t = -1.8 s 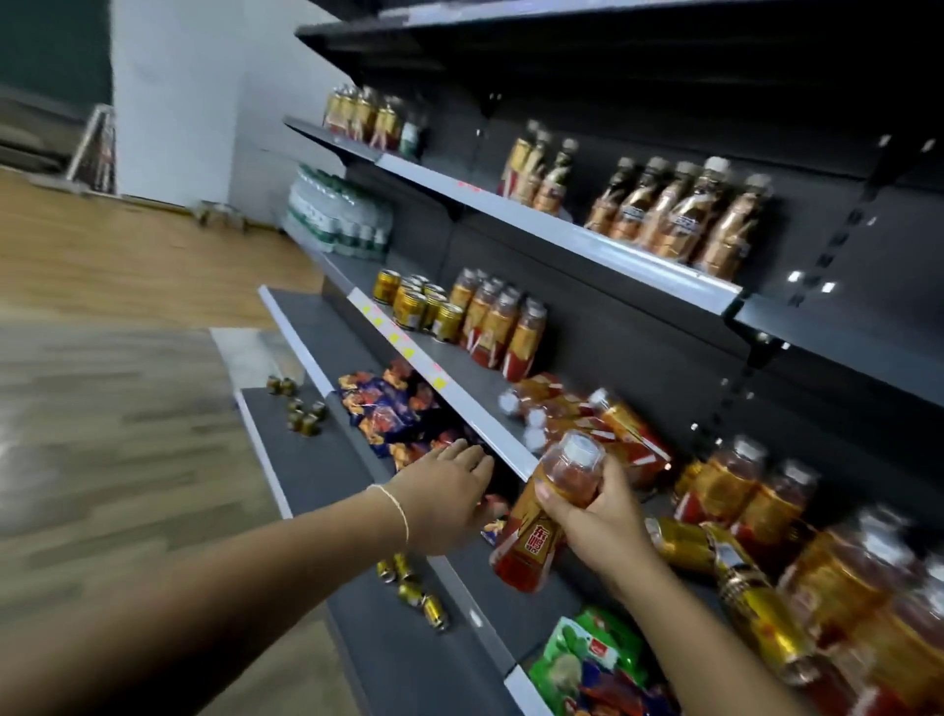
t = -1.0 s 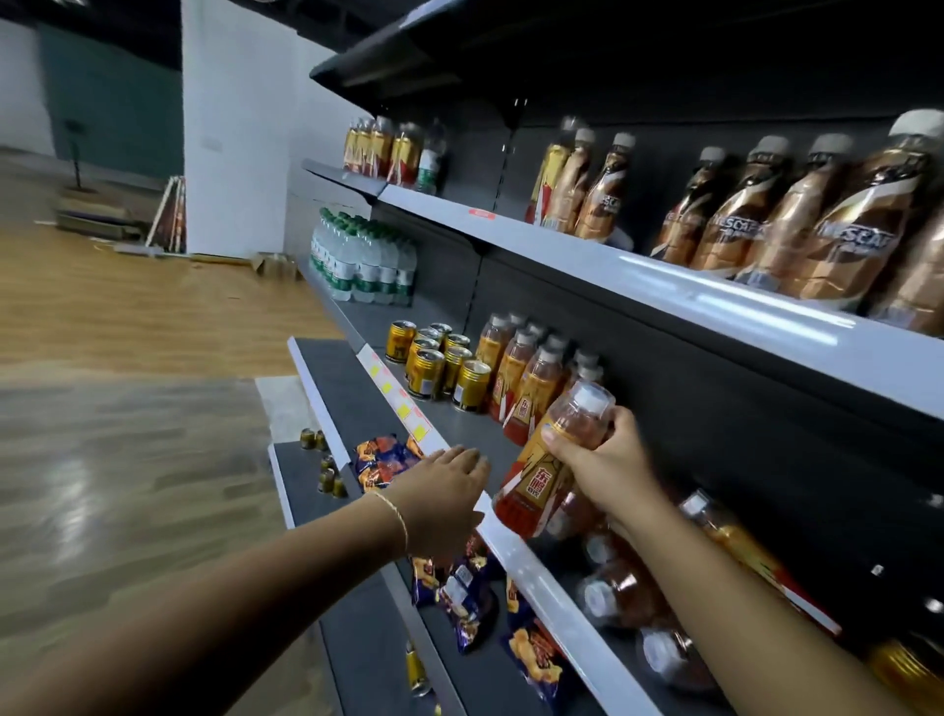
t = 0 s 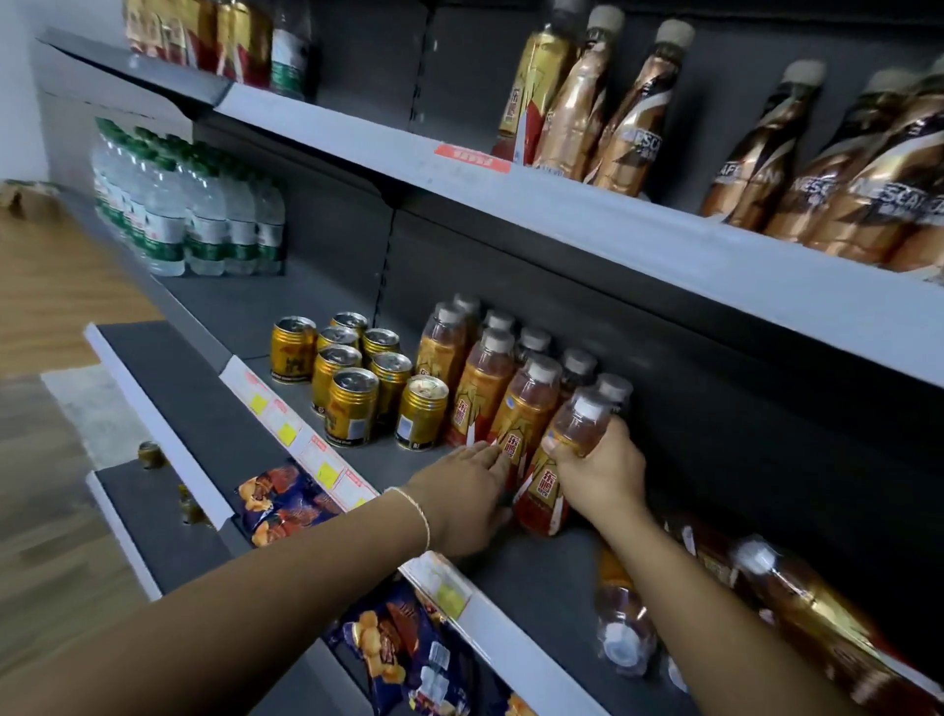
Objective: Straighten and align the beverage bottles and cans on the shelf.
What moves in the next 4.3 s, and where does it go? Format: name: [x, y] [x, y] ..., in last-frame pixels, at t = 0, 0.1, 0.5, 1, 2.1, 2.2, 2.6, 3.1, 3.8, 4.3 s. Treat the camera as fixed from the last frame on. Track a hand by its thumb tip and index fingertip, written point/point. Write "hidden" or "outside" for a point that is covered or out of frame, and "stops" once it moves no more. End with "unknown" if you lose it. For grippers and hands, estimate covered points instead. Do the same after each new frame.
orange drink bottle with clear cap: [562, 462] [564, 456] [568, 447] [567, 452] [565, 452] [564, 450] [557, 438] stops
short gold can: [422, 412] [422, 412] [422, 412] [422, 412] hidden hidden [511, 543] outside hidden hidden
left hand: [514, 503]/[512, 439] [506, 496]/[511, 433] [476, 495]/[493, 436] [441, 421]/[451, 373] [452, 426]/[439, 387] [462, 425]/[448, 393] [562, 514]/[544, 467] outside unknown
right hand: [545, 439]/[584, 426] [547, 432]/[585, 423] [546, 425]/[584, 414] [544, 429]/[599, 434] [552, 450]/[608, 438] [549, 464]/[600, 436] [628, 555]/[674, 511] outside unknown

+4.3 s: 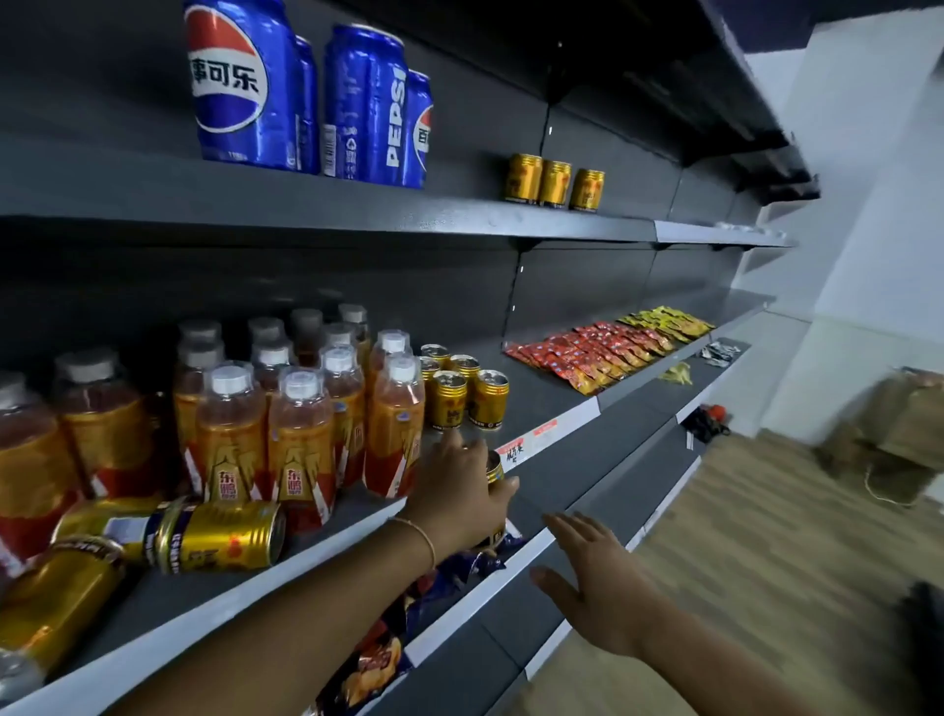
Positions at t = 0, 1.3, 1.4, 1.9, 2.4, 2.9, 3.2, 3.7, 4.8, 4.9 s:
short gold can: [490, 495] [489, 396] [490, 394] [492, 393] [497, 398] [499, 410] [499, 410] [499, 410] hidden hidden
orange drink bottle with clear cap: [394, 425] [394, 425] [394, 425] [394, 425] [394, 425] [394, 425] [392, 410] [387, 419] outside hidden
left hand: [518, 471]/[483, 437] [500, 403]/[467, 371] [501, 404]/[470, 380] [502, 404]/[469, 392] [492, 407]/[465, 386] [488, 444]/[461, 408] [458, 495]/[432, 458] [361, 548]/[331, 497] unknown
right hand: [531, 562]/[540, 504] [492, 410]/[478, 371] [490, 410]/[476, 370] [488, 411]/[476, 372] [491, 391]/[475, 366] [442, 376]/[426, 354] [387, 424]/[400, 391] [365, 431]/[392, 392] unknown

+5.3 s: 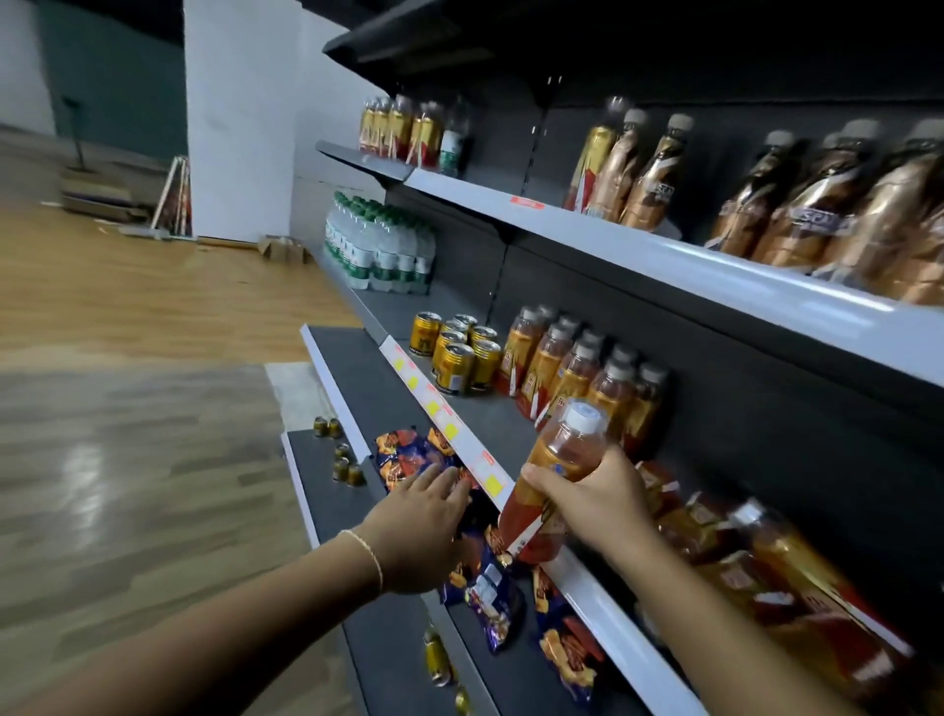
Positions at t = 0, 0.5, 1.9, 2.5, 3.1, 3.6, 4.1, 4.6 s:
orange drink bottle with clear cap: [552, 480] [539, 415] [501, 350] stops
short gold can: [454, 368] [454, 368] hidden hidden [456, 375] [500, 389] [615, 556] outside
left hand: [475, 533]/[471, 465] [481, 462]/[476, 413] [463, 361]/[475, 338] [455, 379]/[474, 355] [461, 376]/[477, 350] [499, 395]/[518, 359] [621, 570]/[662, 511] outside
right hand: [527, 471]/[558, 455] [516, 406]/[548, 395] [485, 348]/[526, 344] [487, 346]/[528, 351] [499, 381]/[525, 380] [529, 426]/[575, 413] [693, 667]/[787, 667] outside

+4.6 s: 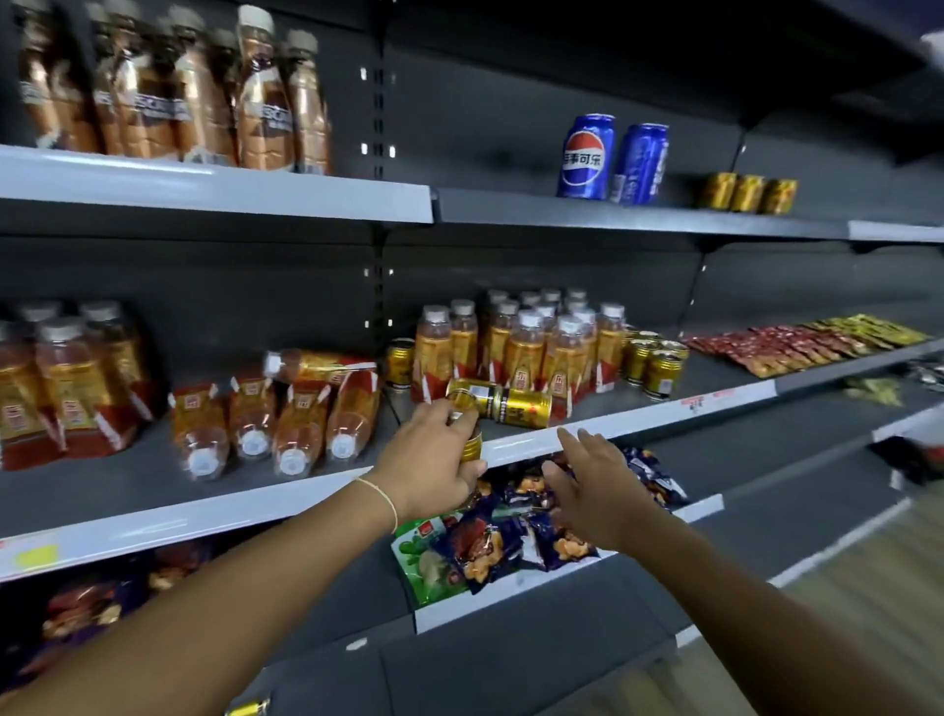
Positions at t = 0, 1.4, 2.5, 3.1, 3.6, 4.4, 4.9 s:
short gold can: [466, 447] [624, 386] [647, 369] [612, 345] [612, 346] [619, 354] [619, 354]
left hand: [484, 455]/[473, 402] [638, 392]/[631, 359] [659, 375]/[647, 345] [630, 351]/[624, 335] [628, 353]/[628, 326] [653, 383]/[643, 358] [628, 401]/[606, 376]
right hand: [546, 468]/[558, 432] [661, 394]/[661, 373] [672, 372]/[659, 354] [669, 374]/[660, 348] [671, 384]/[664, 363] [630, 350]/[624, 325] [603, 348]/[607, 324]

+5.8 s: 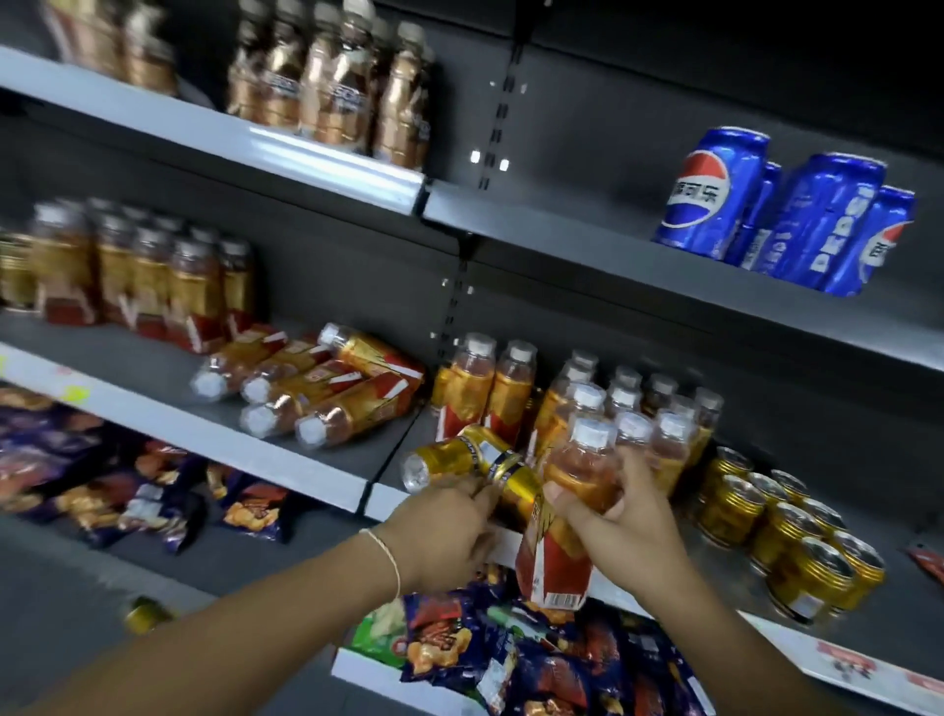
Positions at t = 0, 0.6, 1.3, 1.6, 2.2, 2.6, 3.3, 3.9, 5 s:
orange drink bottle with clear cap: [569, 512] [231, 455] [56, 331] [72, 296] [67, 278] [57, 270] [0, 256] [10, 244] [10, 244]
left hand: [498, 530]/[498, 487] [137, 503]/[140, 445] outside outside [8, 322]/[3, 290] [8, 308]/[21, 280] outside outside outside
right hand: [547, 488]/[583, 452] [198, 451]/[260, 386] [24, 318]/[88, 285] [49, 288]/[96, 255] [45, 271]/[100, 252] [48, 268]/[103, 249] [30, 253]/[67, 207] outside outside/[9, 236]

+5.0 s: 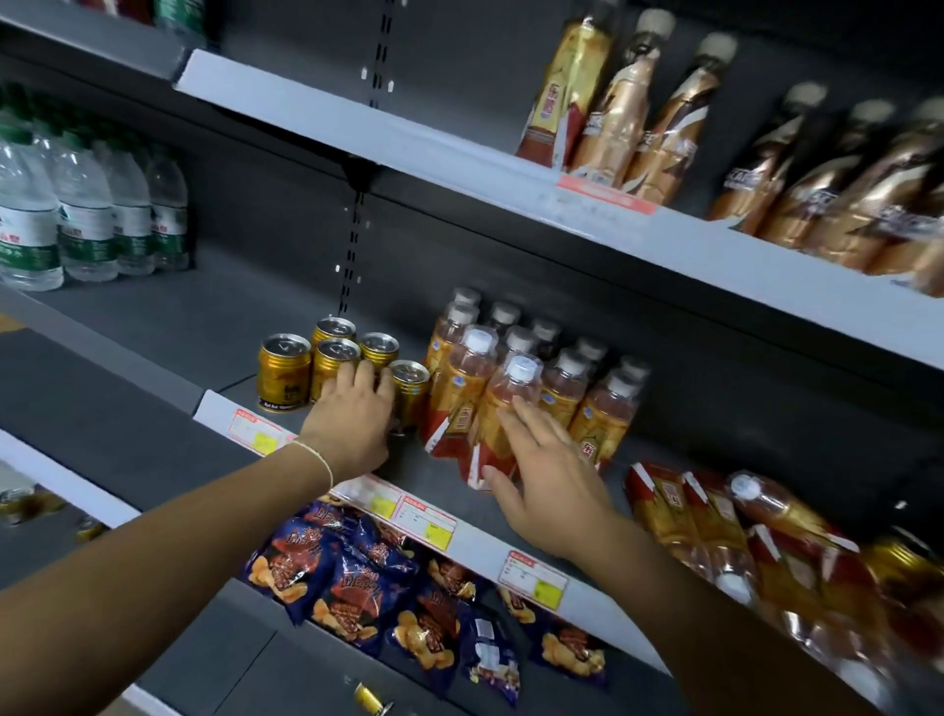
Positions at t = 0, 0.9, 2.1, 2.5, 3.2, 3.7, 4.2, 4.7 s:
short gold can: [351, 413] outside outside outside outside outside outside outside
left hand: [389, 426]/[386, 364] outside outside outside outside outside outside outside
right hand: [486, 462]/[500, 397] outside outside outside outside outside outside outside

